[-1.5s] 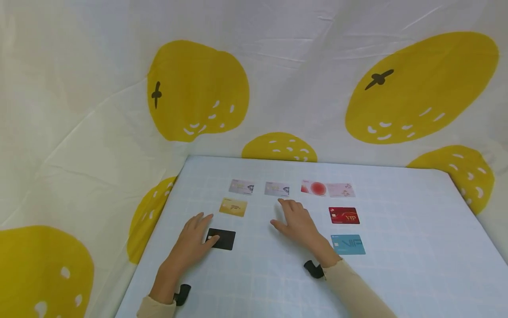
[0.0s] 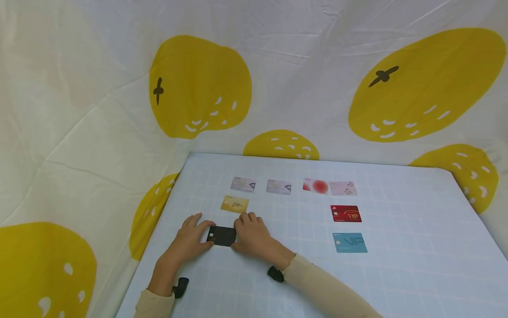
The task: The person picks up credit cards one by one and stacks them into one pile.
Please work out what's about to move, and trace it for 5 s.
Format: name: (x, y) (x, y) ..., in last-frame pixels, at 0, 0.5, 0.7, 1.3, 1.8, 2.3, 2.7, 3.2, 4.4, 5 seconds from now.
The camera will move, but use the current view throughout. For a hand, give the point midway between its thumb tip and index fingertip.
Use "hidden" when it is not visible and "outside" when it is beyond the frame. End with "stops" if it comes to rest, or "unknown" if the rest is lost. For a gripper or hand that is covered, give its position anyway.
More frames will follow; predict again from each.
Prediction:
black credit card: (222, 236) (222, 236) (222, 235) (222, 235) (223, 233) (241, 226) (272, 217) (288, 215) stops
left hand: (211, 237) (211, 236) (211, 236) (212, 237) (211, 232) (230, 224) (260, 216) (276, 212) stops
right hand: (233, 240) (233, 240) (233, 240) (233, 236) (235, 231) (254, 222) (283, 212) (301, 210) stops

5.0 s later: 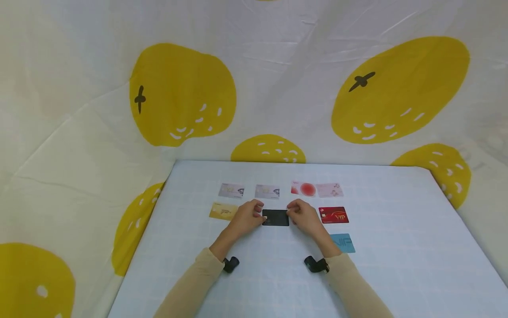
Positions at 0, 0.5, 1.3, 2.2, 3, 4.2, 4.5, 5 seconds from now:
left hand: (264, 214) (264, 214) (244, 211) (213, 207) stops
right hand: (287, 212) (288, 212) (277, 209) (242, 206) (232, 212) (232, 213) (232, 211) (234, 208)

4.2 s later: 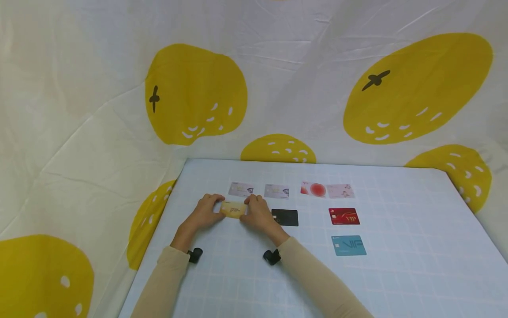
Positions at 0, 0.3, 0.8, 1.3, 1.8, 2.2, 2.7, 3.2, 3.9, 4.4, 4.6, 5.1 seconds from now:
gold credit card: (233, 209) (232, 209) (233, 208) (249, 208) (266, 210) (278, 212) (285, 215) stops
left hand: (222, 209) (222, 208) (222, 206) (236, 206) (253, 208) (265, 209) (272, 213) (273, 213) (273, 213) (273, 213) (268, 211) (244, 199)
right hand: (241, 212) (242, 209) (244, 207) (258, 205) (277, 206) (288, 208) (296, 211) (295, 212) (295, 212) (296, 212) (294, 210) (281, 200)

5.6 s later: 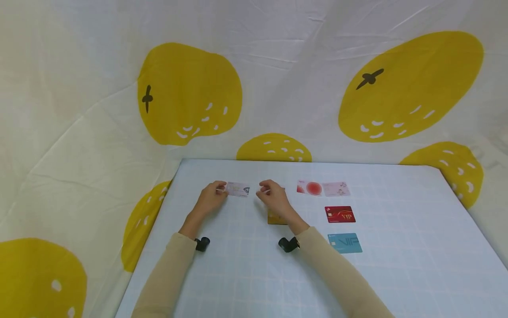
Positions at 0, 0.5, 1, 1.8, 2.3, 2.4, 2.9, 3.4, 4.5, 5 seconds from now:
pale lilac credit card: (237, 189) (237, 189) (238, 189) (238, 189) (238, 189) (238, 189) (238, 188) (237, 187) (263, 195) (274, 204)
left hand: (225, 189) (226, 186) (224, 188) (225, 188) (225, 188) (226, 188) (225, 188) (226, 187) (249, 196) (261, 206)
right hand: (258, 189) (249, 187) (250, 188) (247, 191) (247, 190) (247, 190) (247, 191) (248, 189) (273, 194) (286, 204)

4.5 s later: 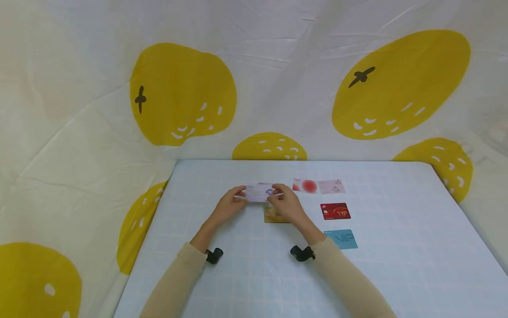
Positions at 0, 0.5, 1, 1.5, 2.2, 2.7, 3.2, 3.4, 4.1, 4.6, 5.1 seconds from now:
pale lilac credit card: (259, 193) (270, 203) (278, 210) stops
left hand: (246, 195) (257, 205) (264, 213) (265, 215) (265, 215) (264, 214) (260, 197) (259, 189) stops
right hand: (269, 193) (282, 202) (289, 208) (290, 209) (289, 210) (290, 209) (286, 197) (283, 189) (279, 190) stops

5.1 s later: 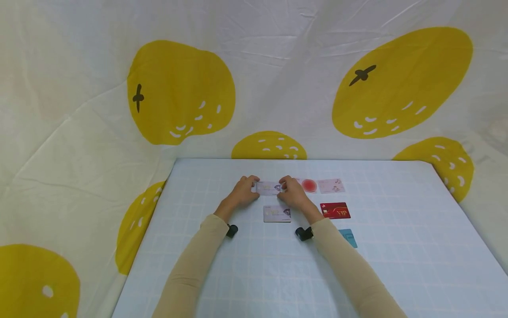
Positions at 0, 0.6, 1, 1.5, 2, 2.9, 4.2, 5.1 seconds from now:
pale lilac credit card: (268, 188) (268, 188) (270, 188) (272, 193) (275, 204) (276, 212) stops
left hand: (258, 188) (257, 188) (258, 188) (259, 193) (261, 205) (264, 213) (266, 207) (282, 186)
right hand: (278, 189) (278, 187) (279, 187) (284, 192) (287, 203) (288, 211) (289, 211) (312, 189)

